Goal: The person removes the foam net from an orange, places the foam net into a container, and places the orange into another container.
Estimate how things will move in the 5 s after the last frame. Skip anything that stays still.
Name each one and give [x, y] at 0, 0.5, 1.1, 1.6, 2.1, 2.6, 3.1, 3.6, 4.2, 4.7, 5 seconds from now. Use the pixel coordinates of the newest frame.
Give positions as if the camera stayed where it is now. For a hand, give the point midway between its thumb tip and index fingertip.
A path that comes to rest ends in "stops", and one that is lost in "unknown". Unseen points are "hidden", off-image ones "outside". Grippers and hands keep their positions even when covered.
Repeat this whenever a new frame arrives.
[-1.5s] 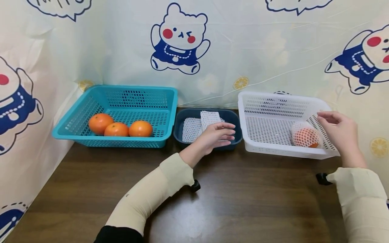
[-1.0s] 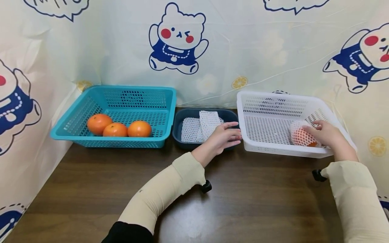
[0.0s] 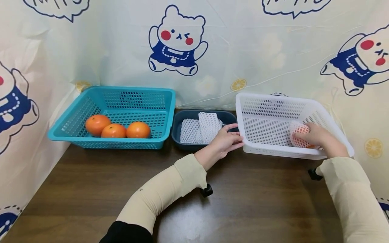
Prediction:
orange: [303, 136] [298, 130] [282, 123] [262, 126] [241, 130] [221, 140] [204, 155] [198, 165] [197, 170] stops
white foam net: [300, 134] [296, 129] [279, 122] [259, 125] [238, 128] [220, 139] [202, 153] [198, 162] stops
left hand: [236, 131] [236, 131] [235, 131] [231, 128] [215, 127] [202, 136] [199, 151] [195, 157] [192, 161] stops
right hand: [295, 128] [288, 121] [270, 117] [250, 121] [228, 124] [211, 132] [195, 149] [195, 157] [195, 169] [199, 165] [198, 162]

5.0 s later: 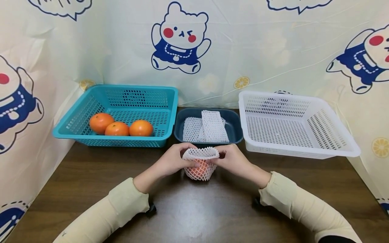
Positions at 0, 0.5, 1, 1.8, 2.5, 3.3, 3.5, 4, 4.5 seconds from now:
orange: [199, 168] [199, 169] [200, 167] [200, 166] [200, 166] [194, 160] [188, 157] [168, 145] [146, 122]
white foam net: [200, 163] [201, 158] [203, 138] [196, 125] stops
left hand: [193, 158] [193, 154] [199, 162] [201, 165] [201, 164] [195, 156] [189, 153] [169, 139] [147, 115]
right hand: [201, 160] [201, 159] [201, 143] [198, 116] [194, 131] [194, 122] [191, 122] [182, 122] [170, 121]

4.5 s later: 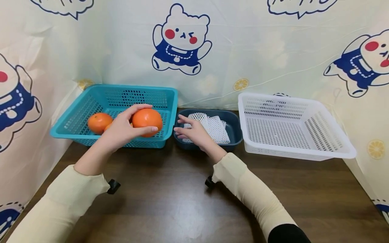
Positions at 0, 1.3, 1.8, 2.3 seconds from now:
orange: [147, 122] [124, 111] [124, 115] hidden
left hand: [148, 115] [121, 105] [118, 110] unknown
right hand: [171, 121] [164, 125] [164, 125] unknown

